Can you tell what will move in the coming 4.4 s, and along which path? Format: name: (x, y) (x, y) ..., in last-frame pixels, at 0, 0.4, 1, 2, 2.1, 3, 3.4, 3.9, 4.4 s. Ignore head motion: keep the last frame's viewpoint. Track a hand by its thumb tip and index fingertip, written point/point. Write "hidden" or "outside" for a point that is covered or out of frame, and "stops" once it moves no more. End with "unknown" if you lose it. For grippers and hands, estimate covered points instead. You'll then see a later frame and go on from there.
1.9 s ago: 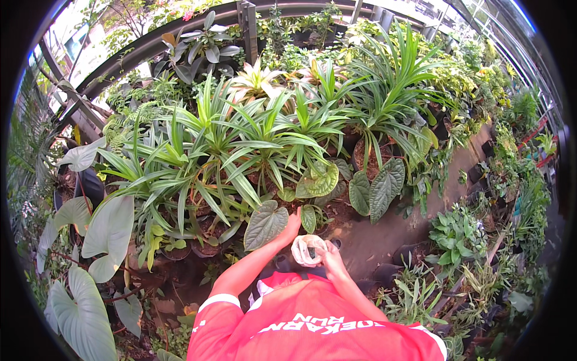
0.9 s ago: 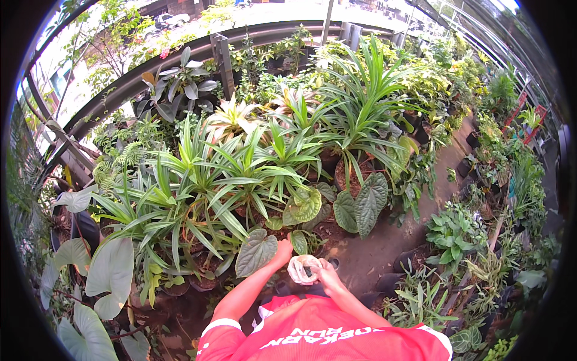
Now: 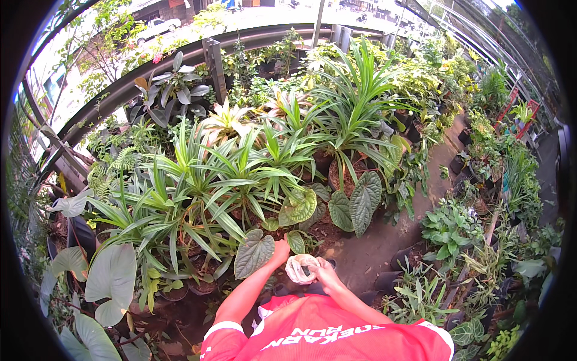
left hand: (287, 250)/(286, 249) (285, 249)/(285, 248) (285, 249)/(285, 245) (271, 246)/(267, 244) (273, 248)/(268, 246) (307, 275)/(306, 269) (307, 277)/(305, 272) (309, 275)/(306, 266) (282, 249)/(278, 249)

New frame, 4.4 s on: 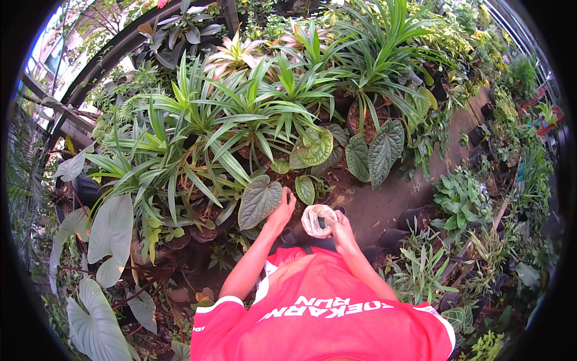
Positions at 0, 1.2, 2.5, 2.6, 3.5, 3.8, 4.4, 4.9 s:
left hand: (292, 194)/(287, 193) (282, 201)/(283, 193) (294, 205)/(295, 192) (294, 205)/(295, 192) (295, 197)/(294, 186) (301, 197)/(302, 187) (300, 197)/(298, 186) (304, 196)/(306, 186)

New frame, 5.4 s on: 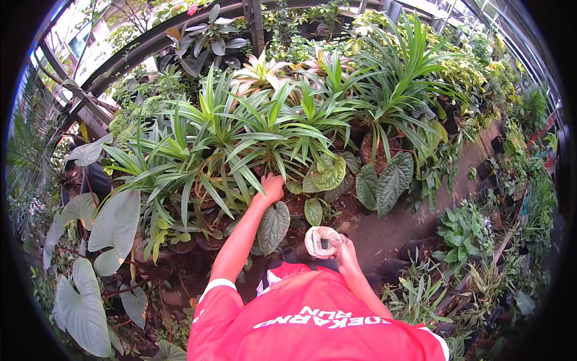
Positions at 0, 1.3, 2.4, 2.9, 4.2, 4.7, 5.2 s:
left hand: (278, 190)/(282, 183) (287, 200)/(287, 172) stops

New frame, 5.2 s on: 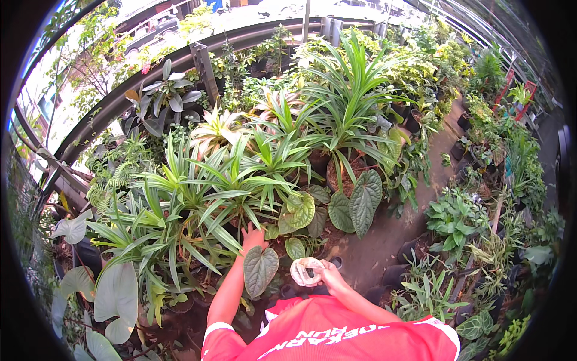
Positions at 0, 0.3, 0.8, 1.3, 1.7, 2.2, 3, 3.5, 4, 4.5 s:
left hand: (267, 244)/(264, 227) (260, 238)/(257, 228) (293, 262)/(290, 255) (303, 270)/(297, 259) (303, 269)/(297, 259) (305, 270)/(298, 261) (308, 270)/(299, 259) (256, 237)/(251, 231) (264, 226)/(260, 222) (260, 227)/(261, 223)

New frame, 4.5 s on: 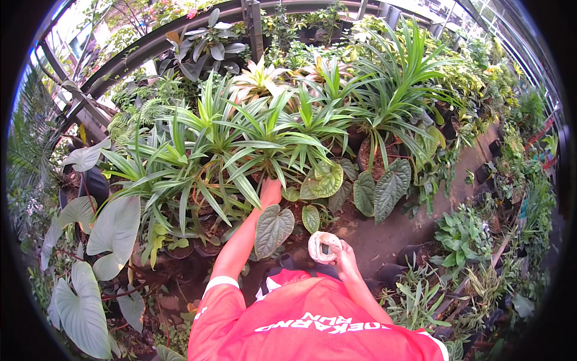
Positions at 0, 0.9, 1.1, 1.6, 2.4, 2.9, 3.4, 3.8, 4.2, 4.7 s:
left hand: (279, 187)/(281, 184) (280, 199)/(285, 187) (279, 203)/(284, 190) (282, 204)/(286, 191) (285, 204)/(287, 190) (282, 205)/(285, 191) (279, 209)/(282, 195) (280, 207)/(285, 190) (281, 207)/(287, 190) (282, 200)/(282, 184)

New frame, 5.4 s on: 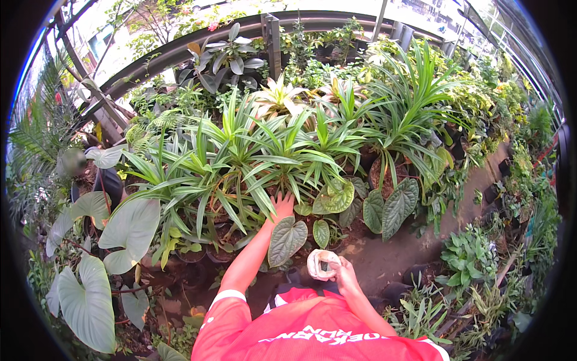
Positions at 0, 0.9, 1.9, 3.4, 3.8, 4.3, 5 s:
small white plastic bag with rolled rim: (323, 264) (338, 251) (321, 246) stops
left hand: (290, 214)/(291, 195) (284, 216)/(279, 194) (284, 216)/(288, 198) (288, 212)/(286, 208) (288, 210)/(287, 207) (289, 211)/(288, 207) (290, 210)/(291, 204)
right hand: (331, 264)/(331, 261) (345, 250)/(343, 246) (329, 245)/(327, 242) stops

